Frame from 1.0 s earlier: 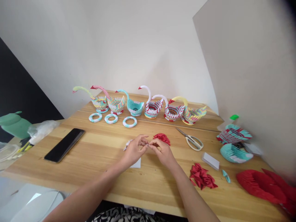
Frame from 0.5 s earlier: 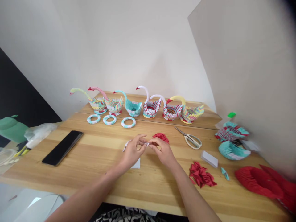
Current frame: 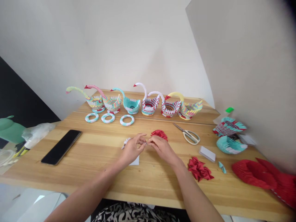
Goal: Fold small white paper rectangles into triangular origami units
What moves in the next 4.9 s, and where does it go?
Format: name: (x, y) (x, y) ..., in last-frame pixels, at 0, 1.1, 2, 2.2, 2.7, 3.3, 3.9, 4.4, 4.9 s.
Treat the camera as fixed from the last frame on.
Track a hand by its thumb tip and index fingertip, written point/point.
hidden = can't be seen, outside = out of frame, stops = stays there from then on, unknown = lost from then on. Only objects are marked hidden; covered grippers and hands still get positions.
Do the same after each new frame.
left hand: (144, 144)/(146, 135) (144, 143)/(147, 136) (142, 143)/(144, 134) (142, 142)/(144, 134) (144, 142)/(145, 137) (146, 141)/(149, 141) (142, 141)/(142, 145) (143, 140)/(143, 146) (143, 142)/(144, 144)
right hand: (149, 143)/(147, 145) (147, 140)/(147, 138) (147, 140)/(147, 139) (147, 141)/(145, 141) (148, 140)/(147, 139) (149, 139)/(148, 134) (145, 141)/(143, 139) (146, 140)/(146, 142) (146, 141)/(147, 143)

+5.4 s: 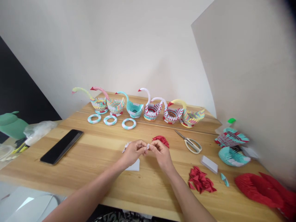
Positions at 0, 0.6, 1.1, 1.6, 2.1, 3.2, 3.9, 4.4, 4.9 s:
small folded white paper unit: (148, 147) (148, 145) (147, 145) (149, 147) (149, 147) (149, 147) (147, 147) (143, 140) (142, 140)
left hand: (149, 148)/(147, 150) (150, 147)/(148, 149) (149, 146)/(148, 144) (149, 148)/(149, 147) (148, 146)/(149, 148) (147, 145)/(148, 150) (148, 145)/(149, 150) (142, 139)/(143, 140) (140, 137)/(141, 139)
right hand: (150, 145)/(151, 148) (150, 145)/(150, 147) (151, 146)/(148, 146) (151, 146)/(149, 148) (151, 147)/(149, 148) (151, 147)/(150, 149) (150, 148)/(148, 149) (172, 140)/(168, 137) (193, 142)/(192, 142)

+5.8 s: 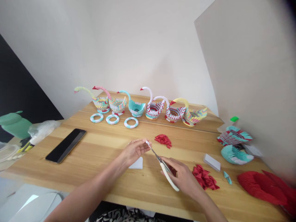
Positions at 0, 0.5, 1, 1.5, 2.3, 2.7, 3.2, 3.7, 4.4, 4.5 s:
white-handled scissors: (163, 164) (162, 161) (162, 161) (163, 163) (166, 166) (165, 166) (165, 166) (162, 163) (193, 139) (193, 139)
right hand: (163, 170)/(158, 159) (165, 166)/(161, 156) (166, 166)/(161, 155) (167, 168)/(161, 157) (165, 171)/(159, 159) (164, 172)/(158, 159) (165, 171)/(158, 160) (161, 169)/(155, 159) (172, 140)/(170, 136) (158, 147)/(156, 140)

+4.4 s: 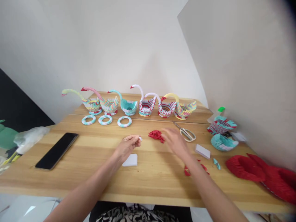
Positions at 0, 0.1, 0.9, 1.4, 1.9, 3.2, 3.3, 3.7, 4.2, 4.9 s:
small folded white paper unit: (140, 139) (142, 140) (147, 142) (148, 145) (148, 146) hidden hidden hidden hidden hidden
white paper rectangle: hidden hidden hidden hidden hidden hidden hidden (127, 160) (128, 160) (142, 144)
left hand: (139, 137)/(140, 139) (140, 138)/(141, 141) (144, 141)/(144, 143) (145, 143)/(147, 146) (145, 144)/(147, 147) (125, 137)/(127, 140) (125, 137)/(127, 140) (130, 138)/(130, 142) (133, 134)/(136, 134) (140, 142)/(138, 146)
right hand: (165, 135)/(162, 131) (151, 142)/(148, 136) (148, 144)/(148, 140) (150, 144)/(149, 146) (150, 146)/(148, 148) unknown

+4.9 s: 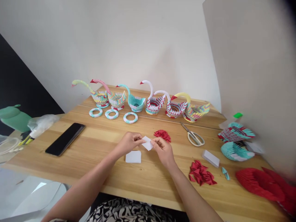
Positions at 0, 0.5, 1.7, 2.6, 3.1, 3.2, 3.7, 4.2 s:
left hand: (145, 141)/(143, 144) (140, 139)/(140, 142) (153, 140)/(146, 145) (151, 145)/(151, 146) (150, 143)/(150, 147) (150, 143)/(150, 147) (151, 143)/(149, 146) (150, 143)/(147, 147)
right hand: (152, 142)/(152, 144) (150, 145)/(148, 147) (158, 145)/(154, 144) (156, 142)/(155, 143) stops

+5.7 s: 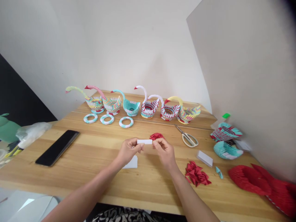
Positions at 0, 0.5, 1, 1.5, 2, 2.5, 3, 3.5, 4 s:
white paper rectangle: (145, 142) (148, 141) (143, 142) (146, 145) (147, 147) (147, 148) (146, 148) (148, 151) (148, 149)
left hand: (144, 144)/(142, 150) (139, 137)/(139, 143) (144, 142)/(143, 149) (144, 147)/(141, 154) (145, 148)/(144, 156) (148, 150)/(147, 153) (146, 148)/(145, 154) (149, 150)/(147, 156) (146, 148)/(146, 154)
right hand: (154, 142)/(154, 146) (152, 144)/(152, 147) (151, 145)/(148, 142) (149, 147)/(147, 148) (149, 147)/(149, 148) (149, 148)/(148, 146) (149, 147)/(148, 146) (150, 147)/(150, 150) (150, 147)/(151, 148)

